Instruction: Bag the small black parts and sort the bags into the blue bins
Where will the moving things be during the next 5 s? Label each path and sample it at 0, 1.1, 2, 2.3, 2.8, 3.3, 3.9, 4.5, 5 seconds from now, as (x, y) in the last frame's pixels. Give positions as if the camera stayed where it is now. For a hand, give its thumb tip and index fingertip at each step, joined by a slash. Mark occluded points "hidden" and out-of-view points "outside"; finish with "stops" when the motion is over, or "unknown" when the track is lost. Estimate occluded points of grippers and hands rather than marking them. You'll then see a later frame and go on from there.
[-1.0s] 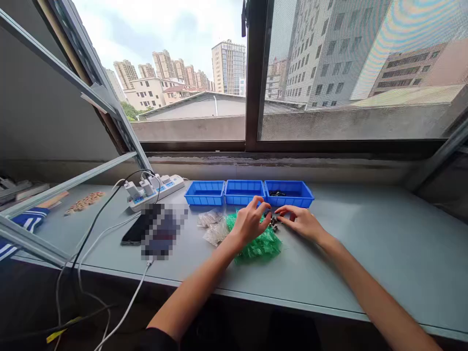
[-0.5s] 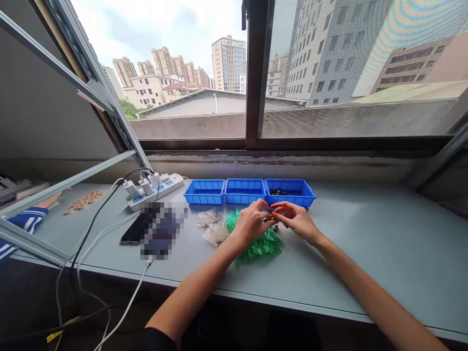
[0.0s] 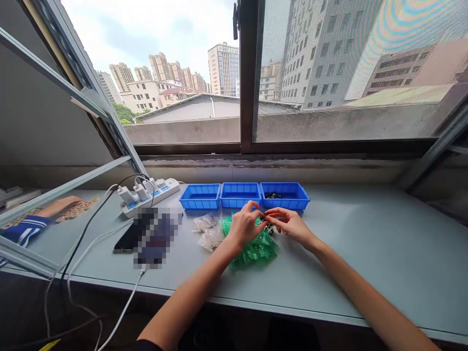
small black part: (264, 215) (284, 198) hidden hidden hidden hidden hidden hidden hidden
small black part: hidden hidden hidden (273, 221) (271, 215) (268, 214) (287, 201) hidden hidden
left hand: (266, 222)/(263, 218) (263, 215)/(263, 217) (264, 215)/(262, 216) (264, 215)/(262, 217) (271, 221)/(271, 212) (272, 220)/(263, 219) (271, 220)/(263, 224) (266, 212)/(261, 217) (268, 219)/(263, 223)
right hand: (265, 218)/(265, 216) (283, 199)/(282, 198) (274, 213)/(273, 209) (275, 222)/(271, 219) (269, 216)/(267, 204) (269, 211)/(266, 206) (285, 198)/(285, 202) (269, 233)/(265, 219) (272, 227)/(267, 221)

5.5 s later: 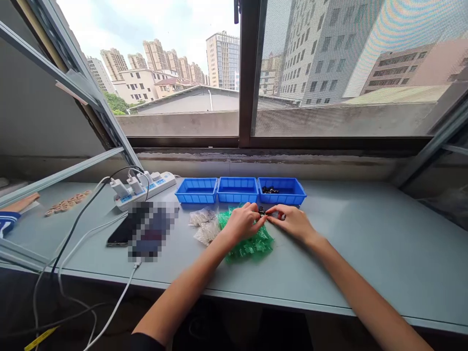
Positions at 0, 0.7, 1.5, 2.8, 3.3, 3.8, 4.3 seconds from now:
small black part: (265, 214) (263, 210) (264, 202) hidden hidden hidden hidden
left hand: (266, 217)/(257, 226) (265, 216)/(260, 214) (260, 208)/(258, 205) (262, 214)/(259, 220) (265, 218)/(263, 223) (262, 222)/(260, 226) (261, 220)/(260, 222)
right hand: (268, 216)/(265, 216) (263, 212)/(262, 207) (266, 203)/(262, 201) (265, 218)/(260, 214) (267, 227)/(261, 224) (266, 223)/(260, 224) (261, 217)/(256, 213)

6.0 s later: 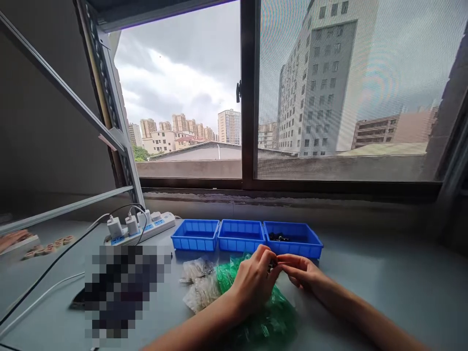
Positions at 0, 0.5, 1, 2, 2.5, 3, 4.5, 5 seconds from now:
small black part: (273, 262) (279, 258) (287, 247) hidden hidden hidden hidden hidden
left hand: (278, 265)/(276, 265) (285, 275)/(280, 273) (284, 281)/(283, 280) (268, 256)/(272, 257) (270, 262)/(274, 261) (271, 267)/(274, 257) (276, 263)/(281, 260) (275, 262)/(277, 263)
right hand: (280, 266)/(271, 264) (281, 256)/(277, 260) (286, 249)/(282, 248) (281, 279)/(269, 265) (284, 272)/(275, 273) (284, 269)/(275, 261) (282, 267)/(280, 264) (286, 267)/(275, 262)

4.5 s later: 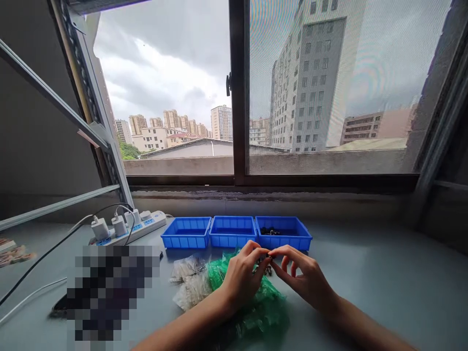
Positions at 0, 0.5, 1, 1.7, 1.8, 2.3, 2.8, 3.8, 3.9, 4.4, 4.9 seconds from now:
small black part: (268, 255) (267, 254) (284, 239) hidden hidden hidden hidden hidden hidden hidden hidden
left hand: (266, 258)/(271, 255) (265, 257)/(267, 258) (265, 258)/(272, 256) (267, 258)/(269, 260) (262, 254)/(266, 257) (258, 253)/(264, 253) (267, 266)/(273, 269) (267, 257)/(272, 276) (262, 251)/(268, 270) (259, 247)/(262, 253) (272, 265)/(268, 260)
right hand: (272, 262)/(269, 259) (276, 262)/(265, 258) (285, 238)/(279, 240) (281, 245)/(278, 226) (280, 248)/(276, 228) (270, 278)/(256, 267) (270, 273)/(268, 274) (272, 268)/(266, 264) (272, 267)/(265, 264) (268, 264)/(264, 254) (271, 259)/(265, 252)

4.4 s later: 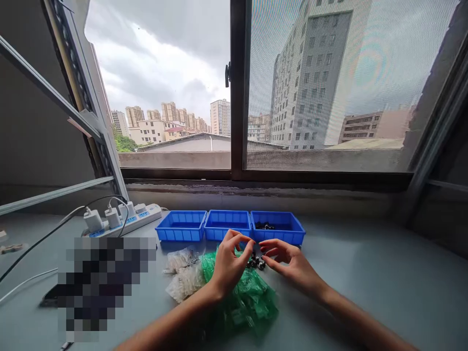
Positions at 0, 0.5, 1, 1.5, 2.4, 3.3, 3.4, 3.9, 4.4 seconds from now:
small black part: (259, 253) (261, 251) (261, 250) (262, 254) (276, 235) (282, 222) (280, 219) hidden hidden
left hand: (252, 241)/(255, 247) (264, 258)/(261, 254) (260, 254)/(260, 253) (260, 252)/(261, 254) (259, 248)/(262, 255) (261, 248)/(262, 257) (262, 248)/(262, 257) (260, 248)/(264, 262) (258, 249)/(263, 264)
right hand: (260, 258)/(257, 247) (263, 252)/(258, 246) (263, 252)/(257, 245) (260, 258)/(253, 265) (275, 234)/(273, 233) (278, 233)/(278, 221) (278, 234)/(279, 216) (264, 272)/(254, 263) (261, 267)/(256, 263)

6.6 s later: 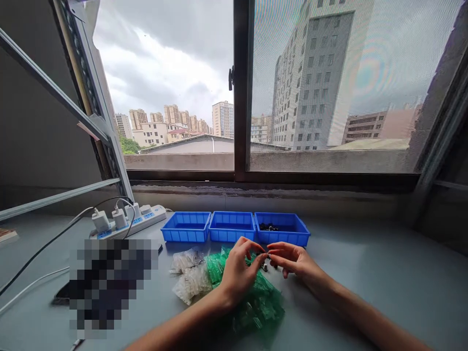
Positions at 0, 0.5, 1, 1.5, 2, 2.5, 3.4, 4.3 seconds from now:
small black part: (267, 253) (267, 253) (271, 248) (277, 242) (285, 230) hidden hidden hidden
small black part: hidden hidden hidden (266, 267) (266, 267) (266, 267) (266, 265) (269, 258)
left hand: (265, 254)/(265, 256) (267, 253)/(264, 257) (268, 258)/(265, 260) (267, 257)/(270, 262) (270, 256)/(267, 262) (268, 255)/(270, 260) (266, 250)/(268, 265) (271, 265)/(271, 260)
right hand: (270, 258)/(266, 250) (267, 258)/(260, 245) (271, 247)/(264, 241) (276, 242)/(274, 244) (284, 231)/(281, 232) (273, 249)/(266, 241) (269, 265)/(266, 268) (270, 254)/(263, 248)

